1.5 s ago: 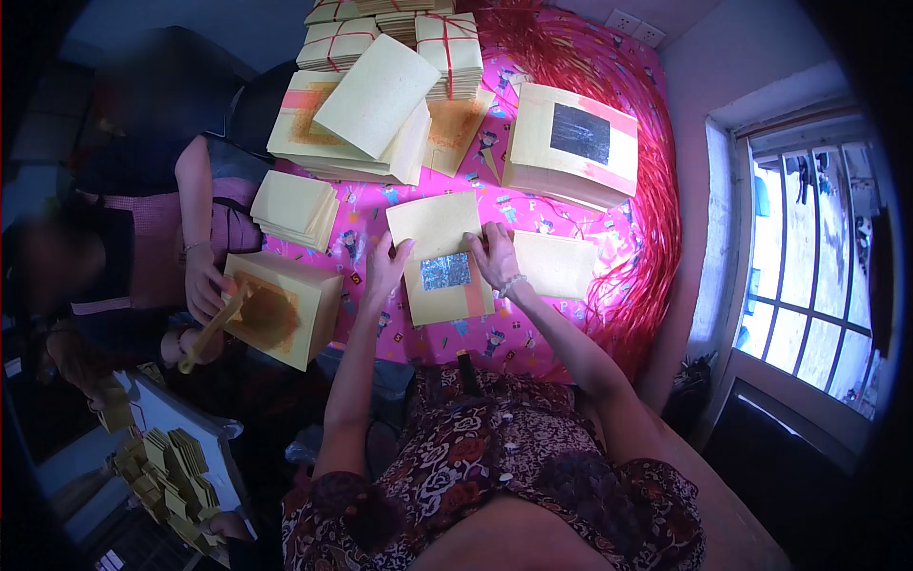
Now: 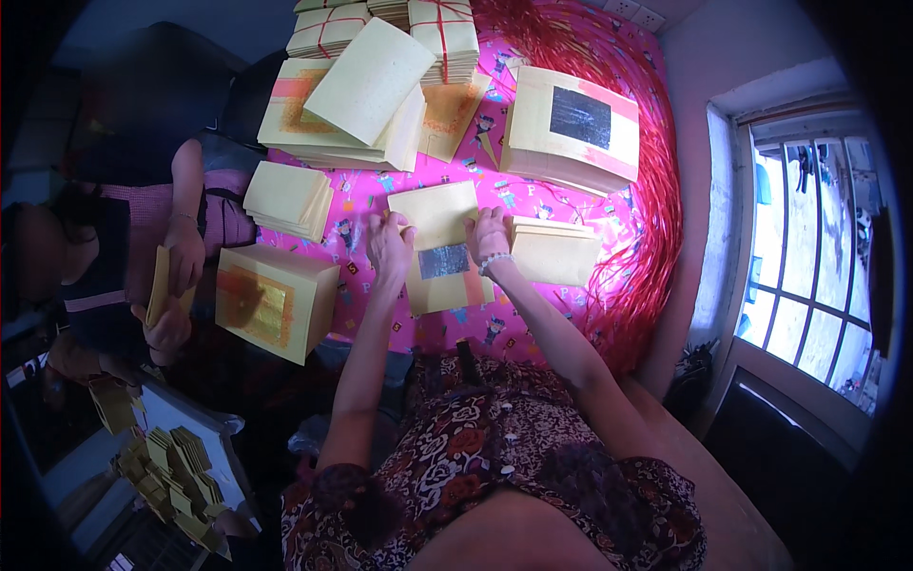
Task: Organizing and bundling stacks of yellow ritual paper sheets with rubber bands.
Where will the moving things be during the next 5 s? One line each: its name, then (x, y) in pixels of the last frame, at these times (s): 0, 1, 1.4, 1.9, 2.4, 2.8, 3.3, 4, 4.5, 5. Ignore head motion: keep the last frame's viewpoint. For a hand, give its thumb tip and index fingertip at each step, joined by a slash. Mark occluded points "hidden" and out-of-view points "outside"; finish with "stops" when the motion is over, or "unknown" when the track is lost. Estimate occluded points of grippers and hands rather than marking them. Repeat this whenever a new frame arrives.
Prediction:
yellow ritual paper sheet with silver foil: (435, 214) (433, 214) (433, 212) (429, 213) (423, 213) (505, 241) (546, 246) (542, 249) (543, 249) (554, 249)
left hand: (409, 228)/(397, 219) (438, 241)/(407, 221) (432, 244)/(408, 226) (419, 233)/(405, 223) (388, 221)/(379, 216) (447, 249)/(449, 229) (502, 246)/(495, 235) (501, 252)/(493, 230) (503, 251)/(502, 232) (461, 275)/(455, 255)
right hand: (466, 221)/(484, 217) (453, 241)/(461, 231) (454, 240)/(462, 231) (448, 242)/(453, 220) (447, 232)/(449, 223) (538, 254)/(554, 230) (567, 260)/(574, 248) (563, 261)/(572, 249) (565, 258)/(578, 245) (546, 262)/(554, 247)

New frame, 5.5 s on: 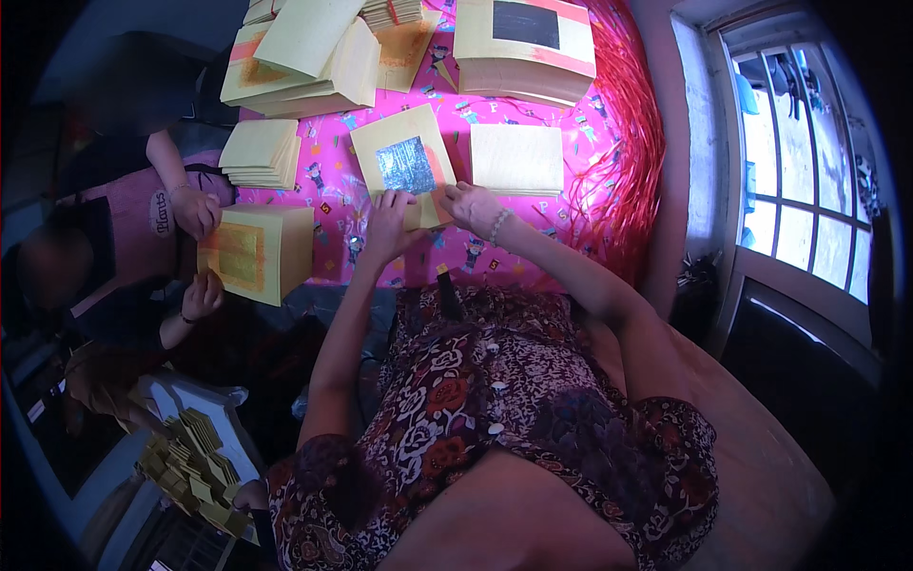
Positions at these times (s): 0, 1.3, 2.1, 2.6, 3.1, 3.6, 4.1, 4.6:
yellow ritual paper sheet with silver foil: (404, 167) (380, 150) (378, 125) stops
left hand: (425, 229)/(412, 200) (372, 175)/(368, 171) (375, 166)/(361, 162) (375, 165)/(359, 161) (375, 165)/(360, 159) (402, 165)/(377, 158) (405, 166)/(379, 161) (403, 174)/(375, 159)
right hand: (456, 215)/(449, 201) (430, 158)/(444, 143) (434, 147)/(451, 138) (433, 145)/(452, 138) (430, 143)/(451, 137) (429, 141)/(449, 134) (421, 170)/(431, 156) (426, 171)/(431, 160)

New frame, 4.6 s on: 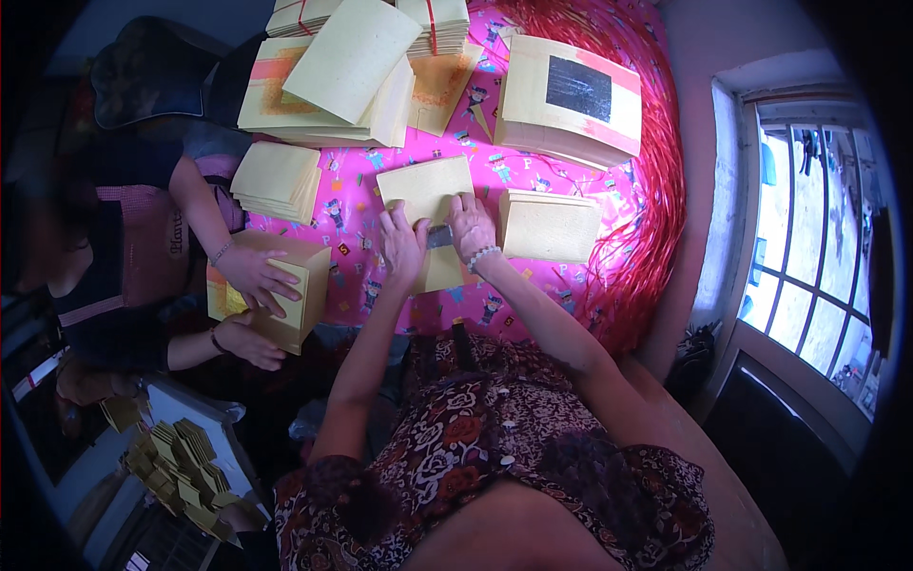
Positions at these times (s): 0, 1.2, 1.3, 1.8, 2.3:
yellow ritual paper sheet with silver foil: (425, 190) (416, 182) (413, 183) (513, 200) (534, 215)
left hand: (427, 219)/(400, 202) (379, 202)/(375, 200) (371, 204)/(368, 198) (469, 222)/(469, 212) (499, 225)/(493, 217)
right hand: (450, 218)/(456, 207) (440, 211)/(442, 205) (436, 213)/(439, 200) (563, 225)/(564, 217) (570, 235)/(575, 233)

